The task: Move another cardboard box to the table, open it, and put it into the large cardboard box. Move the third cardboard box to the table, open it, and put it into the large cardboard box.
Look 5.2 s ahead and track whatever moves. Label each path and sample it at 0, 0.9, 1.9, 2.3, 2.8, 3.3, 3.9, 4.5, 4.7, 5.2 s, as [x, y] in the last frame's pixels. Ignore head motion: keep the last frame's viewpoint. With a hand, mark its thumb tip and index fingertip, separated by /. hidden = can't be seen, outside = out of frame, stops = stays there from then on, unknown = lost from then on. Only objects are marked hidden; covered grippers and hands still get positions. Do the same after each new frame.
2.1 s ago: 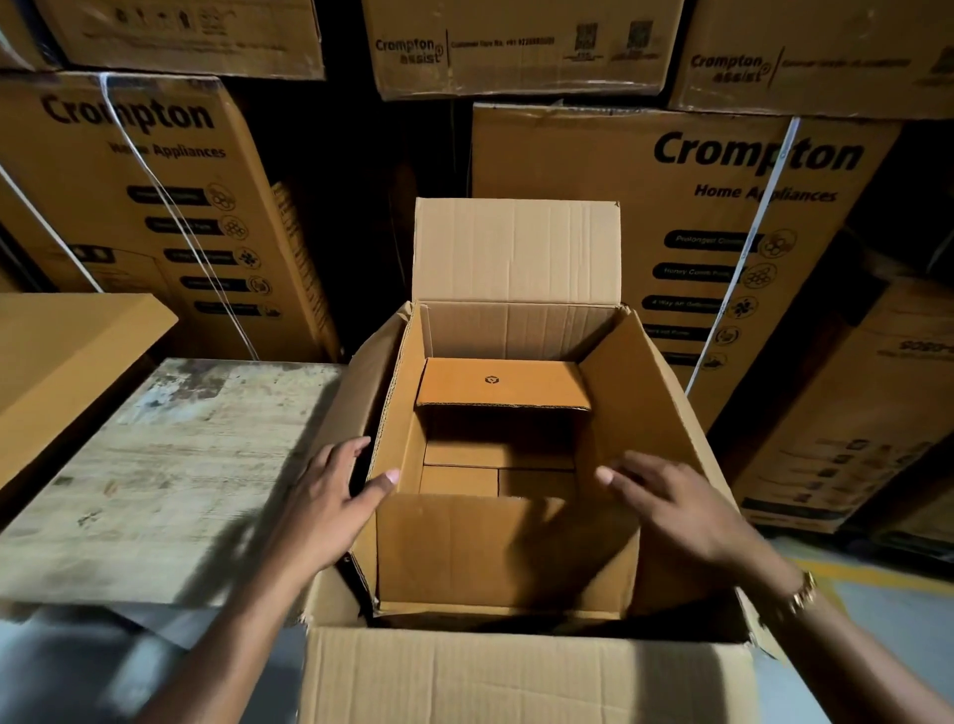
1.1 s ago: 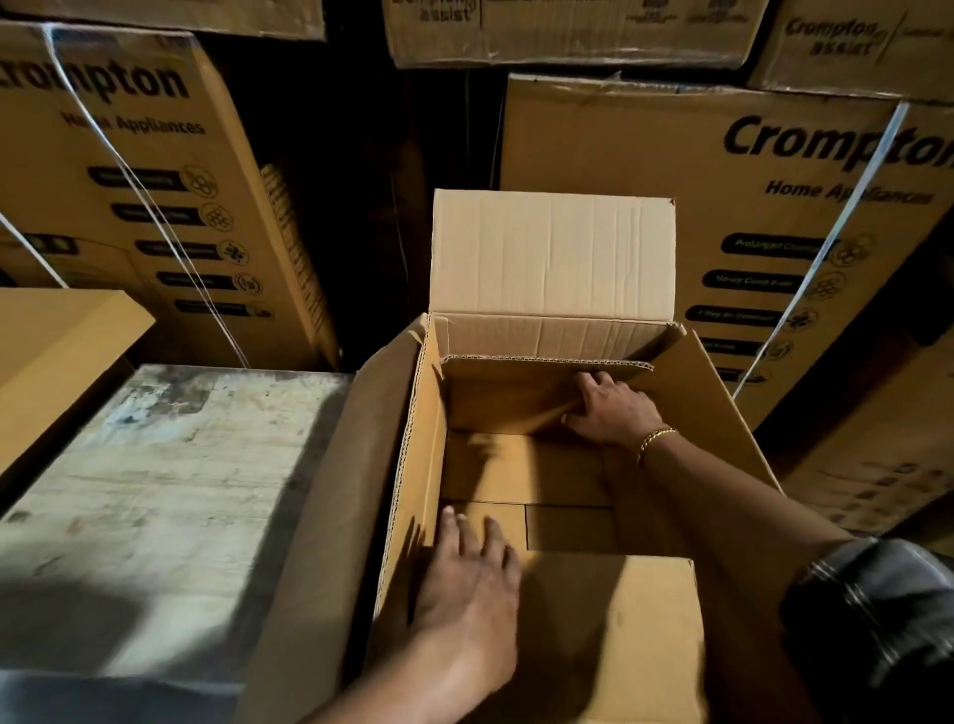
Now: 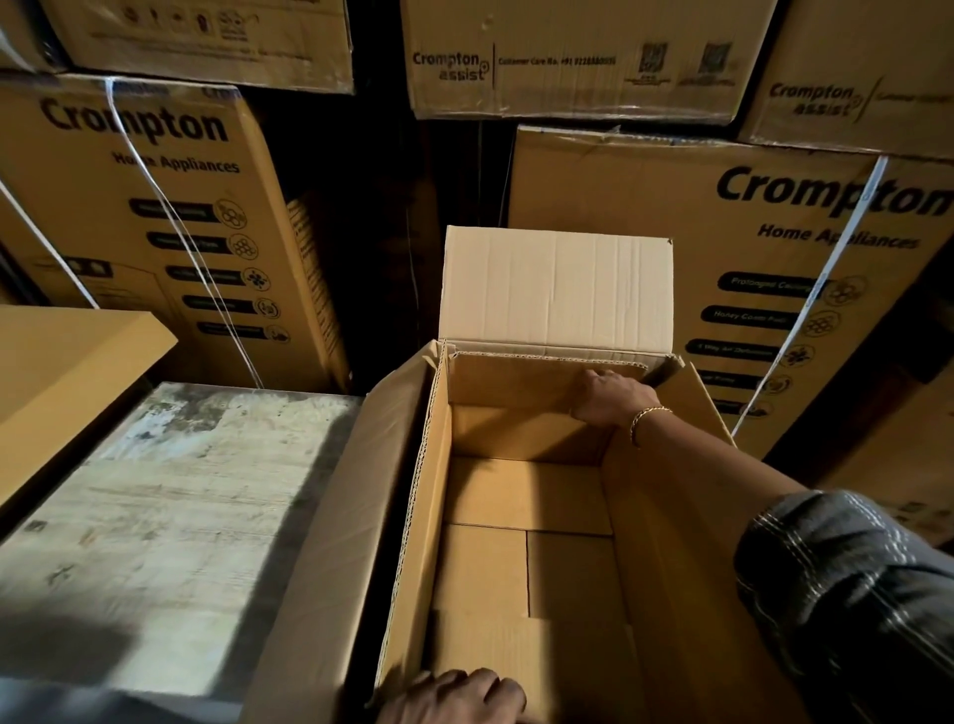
orange-brown cardboard box: hidden hidden hidden [551, 554] [567, 626] stops

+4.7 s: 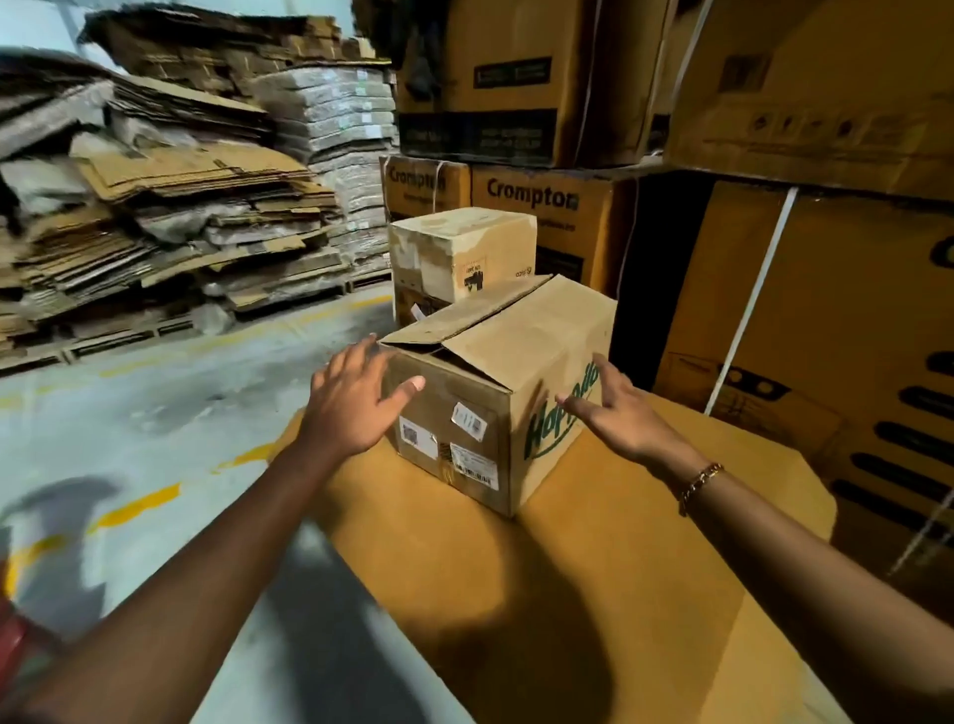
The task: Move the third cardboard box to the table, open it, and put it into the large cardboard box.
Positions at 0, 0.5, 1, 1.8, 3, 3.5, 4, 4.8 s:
Happilo cardboard box: [499, 388] [484, 383] [488, 381] [693, 381] hidden hidden hidden hidden
left hand: [416, 379]/[393, 350] [405, 310]/[407, 333] [432, 328]/[432, 352] [573, 381]/[568, 382] unknown
right hand: [561, 393]/[594, 347] [521, 352]/[565, 361] [522, 366]/[536, 380] [737, 445]/[802, 418] unknown

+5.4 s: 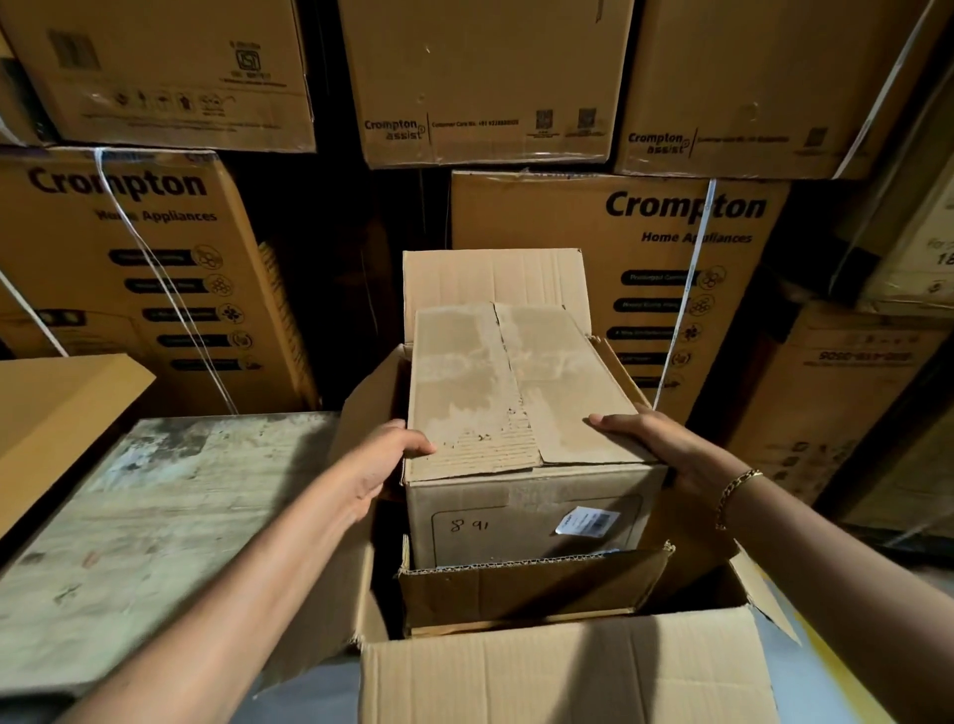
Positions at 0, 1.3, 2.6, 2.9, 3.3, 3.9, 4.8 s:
Happilo cardboard box: [522, 433] [517, 453] [526, 454] [522, 446] [515, 448] [518, 494] [517, 474]
left hand: [442, 448]/[434, 442] [503, 559]/[464, 465] [451, 494]/[418, 437] [354, 509]/[360, 445] [443, 468]/[442, 452] [481, 619]/[460, 537] [442, 416]/[418, 371]
right hand: [589, 424]/[594, 425] [507, 498]/[538, 454] [673, 485]/[683, 446] [659, 476]/[664, 431] [573, 452]/[589, 463] [634, 628]/[590, 541] [513, 463]/[531, 425]

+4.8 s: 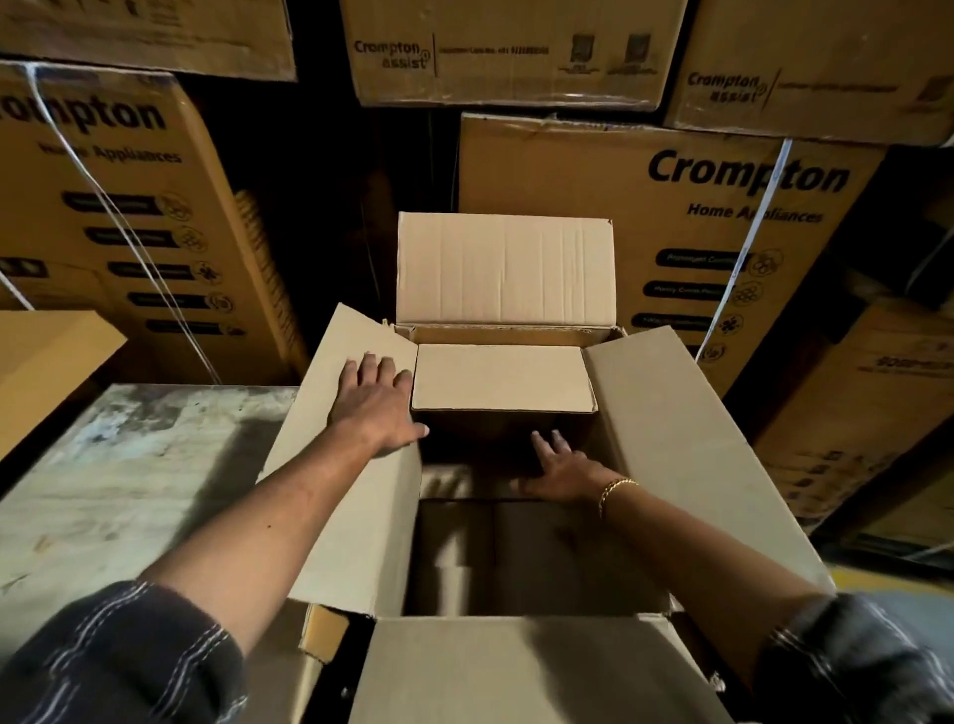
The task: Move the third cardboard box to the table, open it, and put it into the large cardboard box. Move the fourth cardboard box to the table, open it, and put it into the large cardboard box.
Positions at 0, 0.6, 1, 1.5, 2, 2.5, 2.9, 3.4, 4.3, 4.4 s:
Happilo cardboard box: [514, 500] [501, 491] [497, 491] [501, 489] [501, 513] [378, 431] stops
left hand: [430, 423]/[405, 365] [439, 359]/[432, 297] [435, 363]/[431, 314] [424, 416]/[405, 365] [412, 478]/[379, 404] [178, 481]/[136, 377] outside outside outside outside
right hand: [511, 485]/[536, 435] [548, 362]/[553, 309] [553, 368]/[552, 320] [585, 430]/[600, 373] [604, 470]/[626, 405] [410, 418]/[443, 325] outside outside outside outside

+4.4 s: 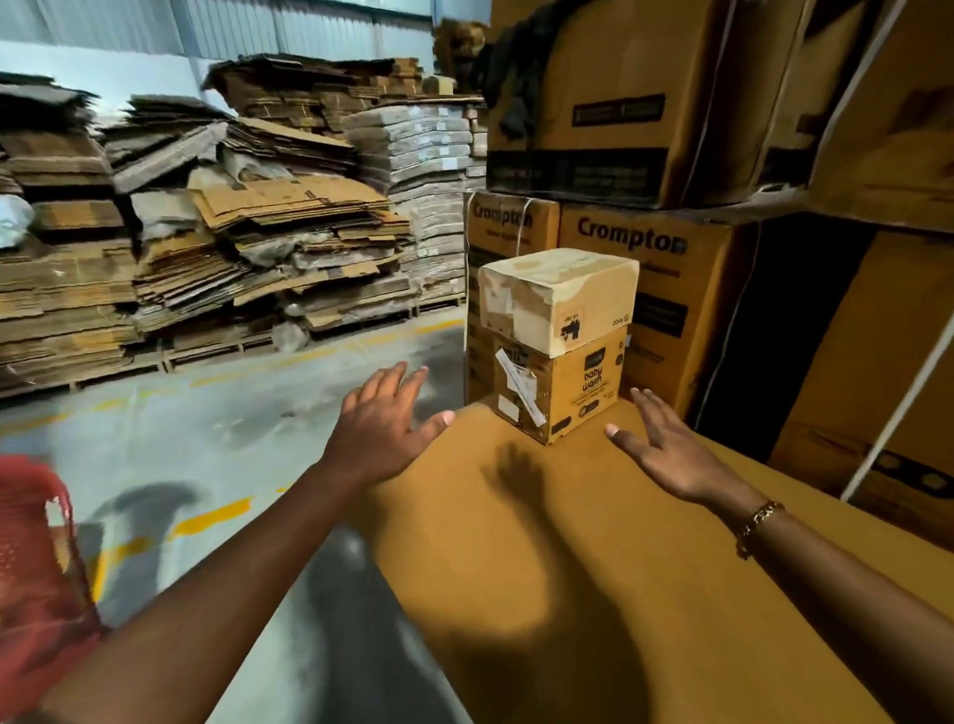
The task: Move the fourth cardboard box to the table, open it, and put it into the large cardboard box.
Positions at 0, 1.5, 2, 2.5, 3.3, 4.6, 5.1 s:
small cream box with torn white top: [558, 299] [554, 307] [556, 308] [612, 284] outside outside outside
left hand: [448, 413]/[422, 368] [499, 261]/[508, 278] [493, 261]/[507, 285] [524, 242]/[535, 253] [804, 574]/[832, 603] unknown
right hand: [607, 423]/[634, 382] [555, 271]/[555, 287] [546, 276]/[545, 297] [600, 267]/[599, 279] outside unknown

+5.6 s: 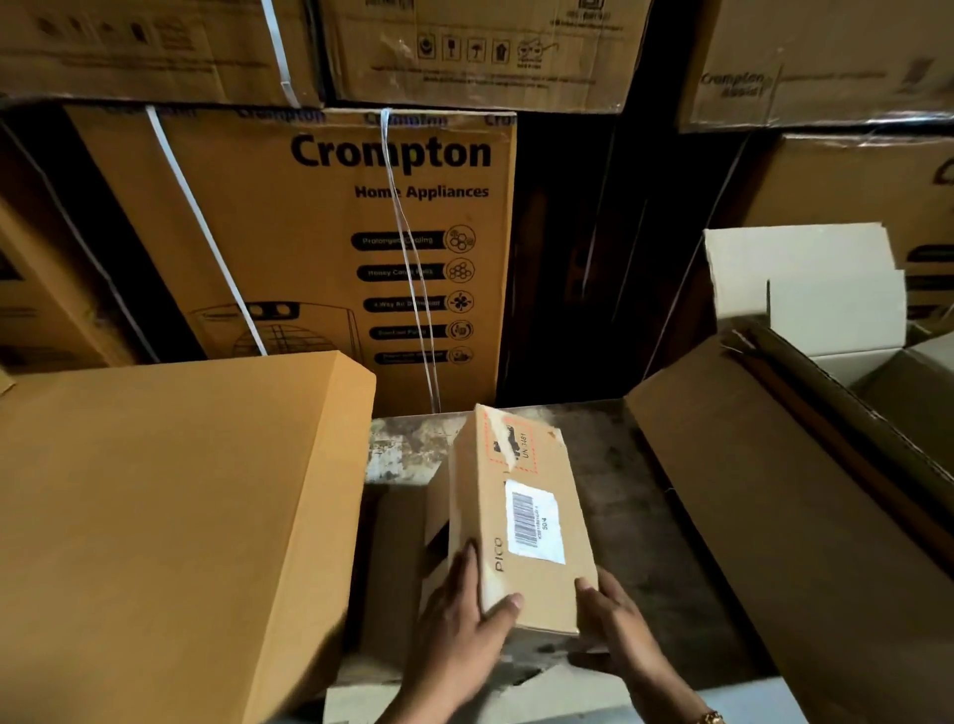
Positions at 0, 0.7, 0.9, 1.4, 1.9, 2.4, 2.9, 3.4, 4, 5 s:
small cream box with torn white top: [504, 530] [539, 556] [528, 562] [494, 572] [508, 572] [529, 571] [528, 600] [519, 586] [521, 558] [659, 465]
left hand: [518, 587]/[468, 534] [450, 595]/[418, 543] [427, 603]/[401, 551] [445, 669]/[431, 609] [488, 624]/[470, 568] [508, 593]/[471, 555] outside/[455, 599] [472, 581]/[419, 532] [448, 587]/[423, 528] [525, 475]/[505, 418]
right hand: [577, 585]/[568, 573] [615, 574]/[644, 560] [564, 586]/[608, 520] [547, 622]/[555, 534] [537, 600]/[539, 581] [645, 569]/[641, 600] [621, 687]/[592, 587] [563, 672]/[575, 603] [562, 490]/[569, 435] [835, 460]/[801, 396]

